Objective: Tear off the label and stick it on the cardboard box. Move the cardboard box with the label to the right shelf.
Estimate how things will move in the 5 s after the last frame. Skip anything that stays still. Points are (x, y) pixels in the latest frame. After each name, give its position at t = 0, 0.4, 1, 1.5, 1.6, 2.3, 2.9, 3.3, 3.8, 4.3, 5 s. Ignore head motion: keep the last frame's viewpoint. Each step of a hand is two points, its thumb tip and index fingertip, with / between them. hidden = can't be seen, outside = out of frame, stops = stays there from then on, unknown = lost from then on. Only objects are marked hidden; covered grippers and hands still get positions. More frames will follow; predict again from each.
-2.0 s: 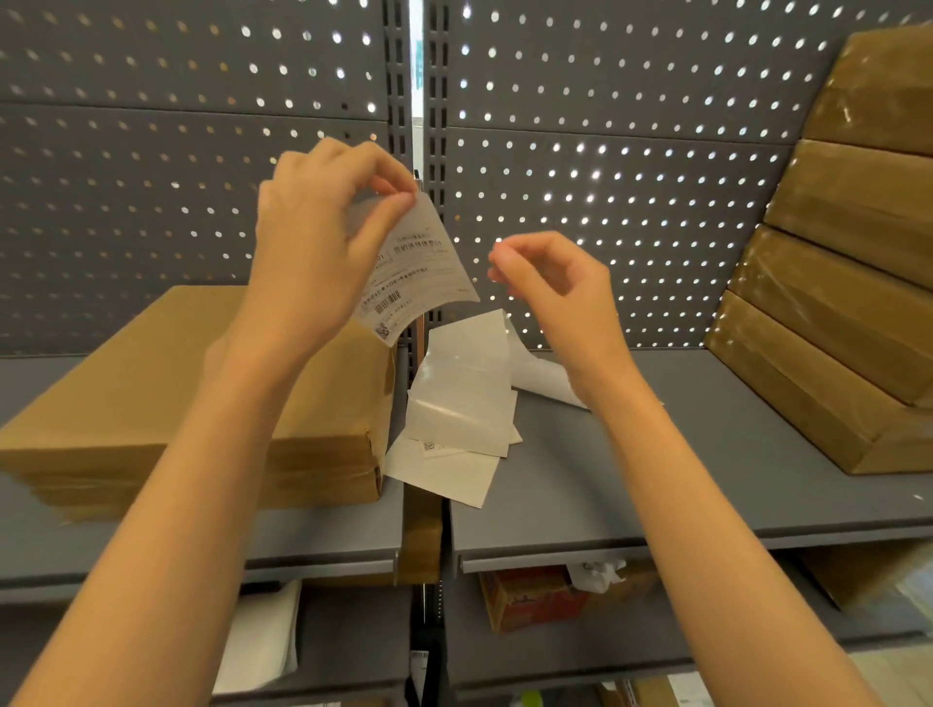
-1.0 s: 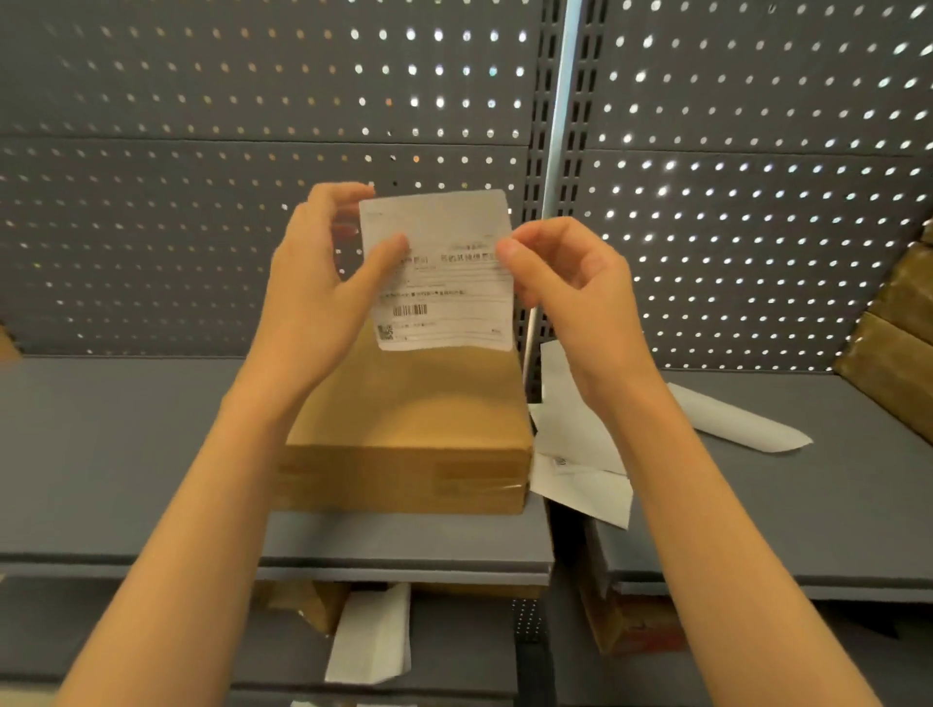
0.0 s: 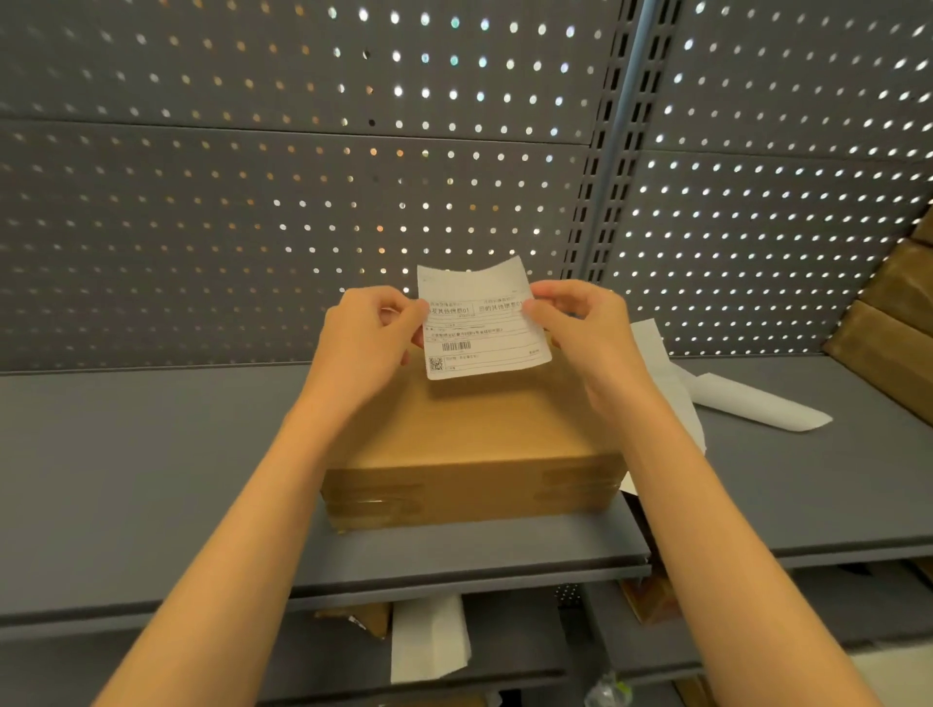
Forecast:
white printed shipping label: (481, 319) (475, 345) (473, 360) (471, 365) stops
left hand: (420, 297)/(428, 325) (417, 325)/(414, 355) (414, 337)/(401, 358) (421, 338)/(397, 352) (421, 340)/(390, 346) (452, 355)/(457, 328) (458, 371)/(465, 336) (421, 378)/(425, 346) (458, 409)/(457, 365) (404, 413)/(397, 365) (364, 411)/(367, 396)
right hand: (528, 301)/(522, 288) (518, 328)/(516, 318) (514, 343)/(510, 334) (508, 347)/(513, 338) (509, 346)/(520, 336) (457, 347)/(450, 334) (464, 359)/(455, 340) (511, 366)/(505, 371) (479, 408)/(471, 373) (540, 402)/(530, 369) (596, 396)/(592, 388)

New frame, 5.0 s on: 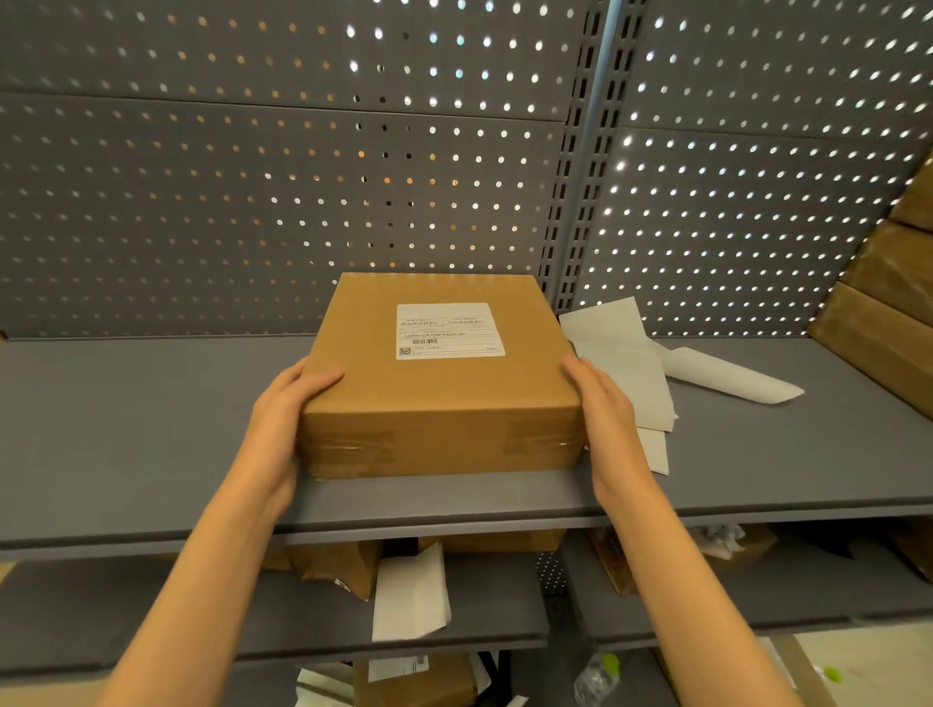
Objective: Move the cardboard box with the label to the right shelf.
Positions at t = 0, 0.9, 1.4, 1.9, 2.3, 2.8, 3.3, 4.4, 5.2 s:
white printed shipping label: (448, 331) (459, 250) (540, 140) outside outside outside outside outside hidden
flat brown cardboard box: (442, 372) (454, 301) (520, 205) (900, 125) outside outside outside outside outside
left hand: (341, 365)/(347, 354) (326, 306)/(329, 280) (364, 199)/(373, 168) (686, 121)/(677, 74) outside outside outside outside outside
right hand: (563, 356)/(564, 353) (595, 295)/(598, 279) (716, 222)/(703, 212) outside outside unknown

